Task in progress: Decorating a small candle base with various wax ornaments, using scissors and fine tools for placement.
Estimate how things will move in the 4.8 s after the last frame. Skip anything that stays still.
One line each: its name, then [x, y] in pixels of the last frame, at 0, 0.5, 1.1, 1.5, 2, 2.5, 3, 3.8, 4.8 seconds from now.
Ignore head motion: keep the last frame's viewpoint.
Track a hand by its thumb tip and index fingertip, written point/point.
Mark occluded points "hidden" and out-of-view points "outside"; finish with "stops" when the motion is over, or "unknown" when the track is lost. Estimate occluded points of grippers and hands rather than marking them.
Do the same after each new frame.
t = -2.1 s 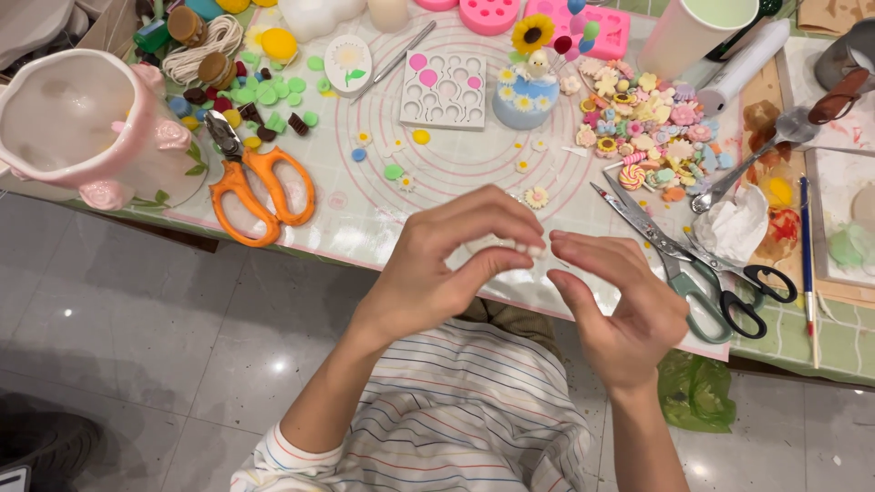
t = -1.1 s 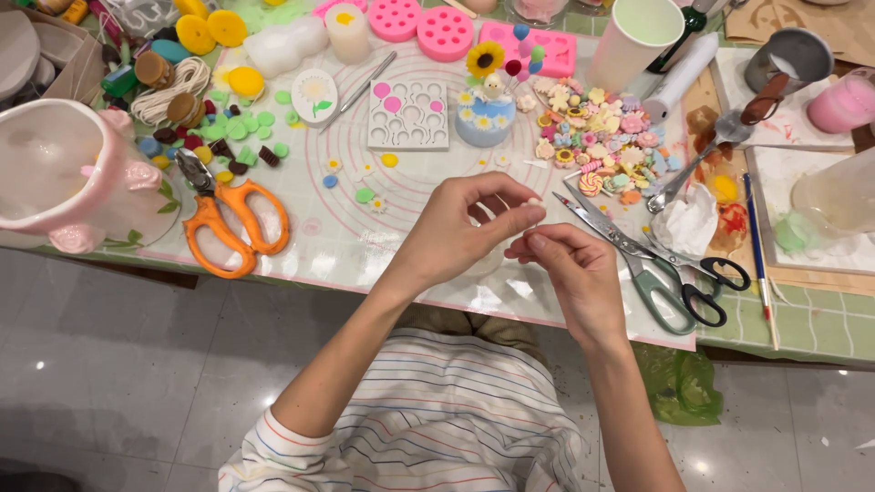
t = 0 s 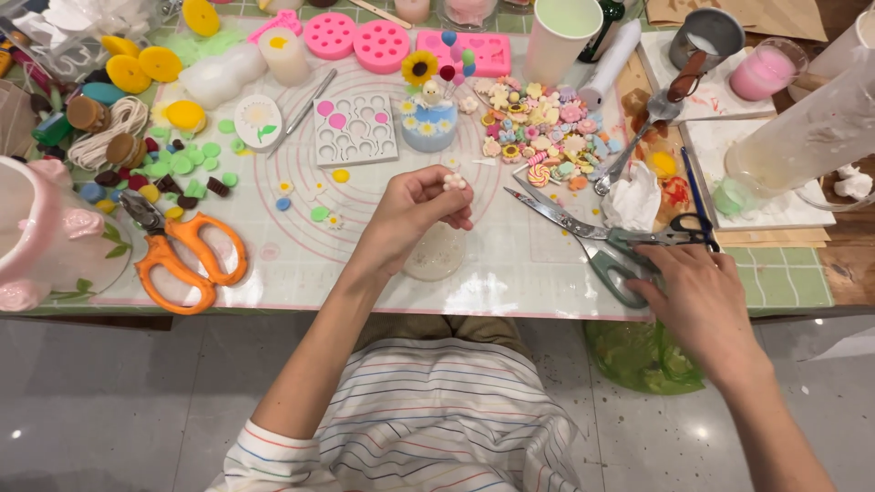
small white wax flower ornament: [454, 182] [426, 189] [504, 167] [535, 180] [543, 184] [560, 205] [454, 169] [492, 215] [461, 128]
large green-handled scissors: [581, 231] [598, 240] [564, 227] [563, 224] [568, 222] [577, 242] [593, 275] [590, 265] [590, 265]
left hand: [465, 193]/[464, 198] [438, 190]/[447, 193] [525, 167]/[523, 164] [552, 182]/[552, 178] [558, 185]/[556, 179] [574, 204]/[572, 204] [473, 175]/[474, 179] [502, 228]/[498, 225] [450, 120]/[447, 118]
right hand: [634, 283]/[639, 249] [641, 272]/[637, 257] [597, 282]/[530, 288] [581, 281]/[527, 291] [584, 272]/[532, 299] [582, 271]/[554, 310] [632, 317]/[649, 288] [513, 242]/[510, 230] [471, 141]/[467, 133]

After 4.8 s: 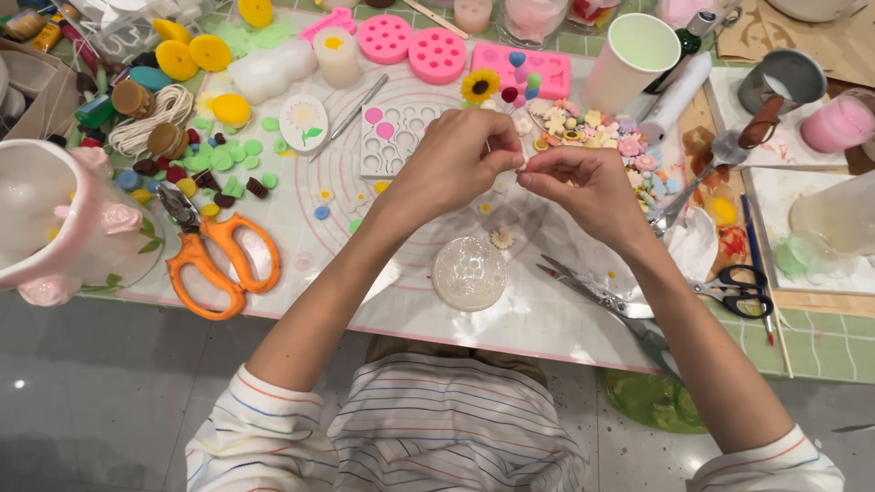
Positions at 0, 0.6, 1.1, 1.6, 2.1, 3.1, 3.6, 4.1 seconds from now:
small white wax flower ornament: [521, 167] [520, 130] [516, 120] stops
left hand: [513, 159]/[509, 155] [516, 130]/[512, 123] [508, 121]/[505, 113] stops
right hand: [529, 180]/[524, 170] [522, 143]/[518, 137] [514, 132]/[516, 129] [512, 132]/[512, 131] stops

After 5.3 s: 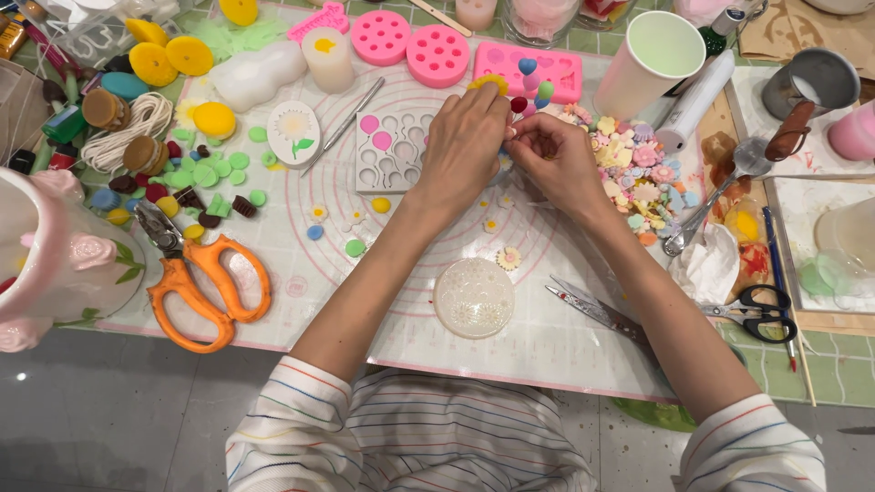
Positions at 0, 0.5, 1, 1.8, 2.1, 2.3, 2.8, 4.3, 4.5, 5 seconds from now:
small white wax flower ornament: [510, 130] [509, 131] [510, 129] [509, 110] [507, 108] [507, 107] [509, 107] [498, 103] stops
left hand: [497, 134]/[504, 121] [492, 138]/[502, 125] [496, 134]/[503, 124] [500, 111]/[492, 106] [497, 106]/[486, 103] [499, 108]/[488, 103] [499, 107]/[490, 106] [489, 103]/[488, 102] stops

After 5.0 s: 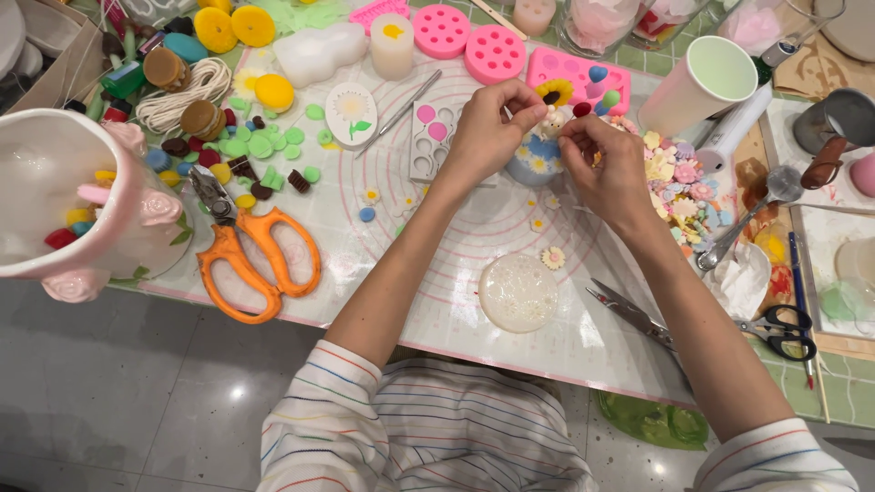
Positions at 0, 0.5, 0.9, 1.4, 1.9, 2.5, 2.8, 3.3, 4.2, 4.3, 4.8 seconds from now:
left hand: [543, 109]/[538, 109] [541, 108]/[539, 108] [542, 108]/[539, 108] [539, 106]/[538, 107] [538, 101]/[539, 105] [538, 104]/[540, 107] [539, 105]/[541, 108] [541, 106]/[541, 109] [543, 108]/[543, 112] [543, 108]/[543, 113] [525, 108]/[537, 115]

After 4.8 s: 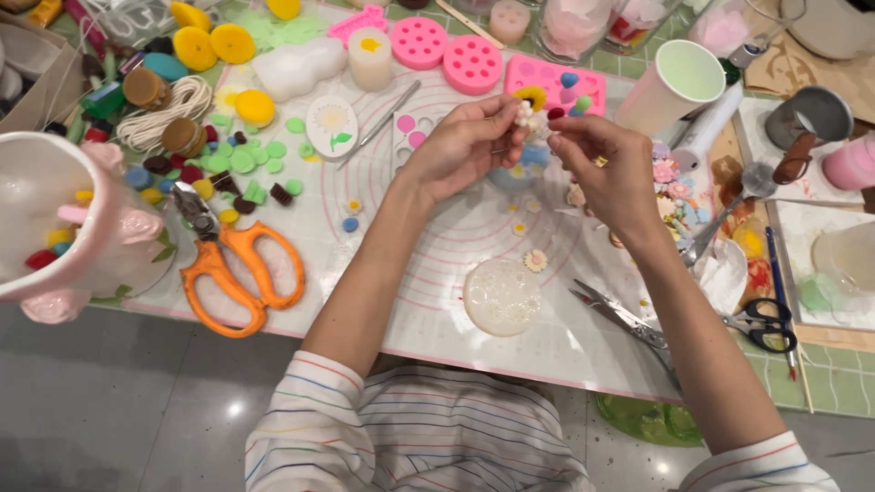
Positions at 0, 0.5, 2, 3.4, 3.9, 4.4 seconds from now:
small white wax flower ornament: [525, 112] [560, 134] [546, 146] [532, 127] stops
left hand: [509, 110]/[521, 118] [550, 131]/[549, 133] [531, 136]/[544, 131] [526, 121]/[528, 114] stops
right hand: [552, 143]/[552, 134] [557, 147]/[556, 134] [556, 156]/[560, 137] [524, 142]/[525, 132] [529, 137]/[530, 134] [530, 138]/[530, 137]

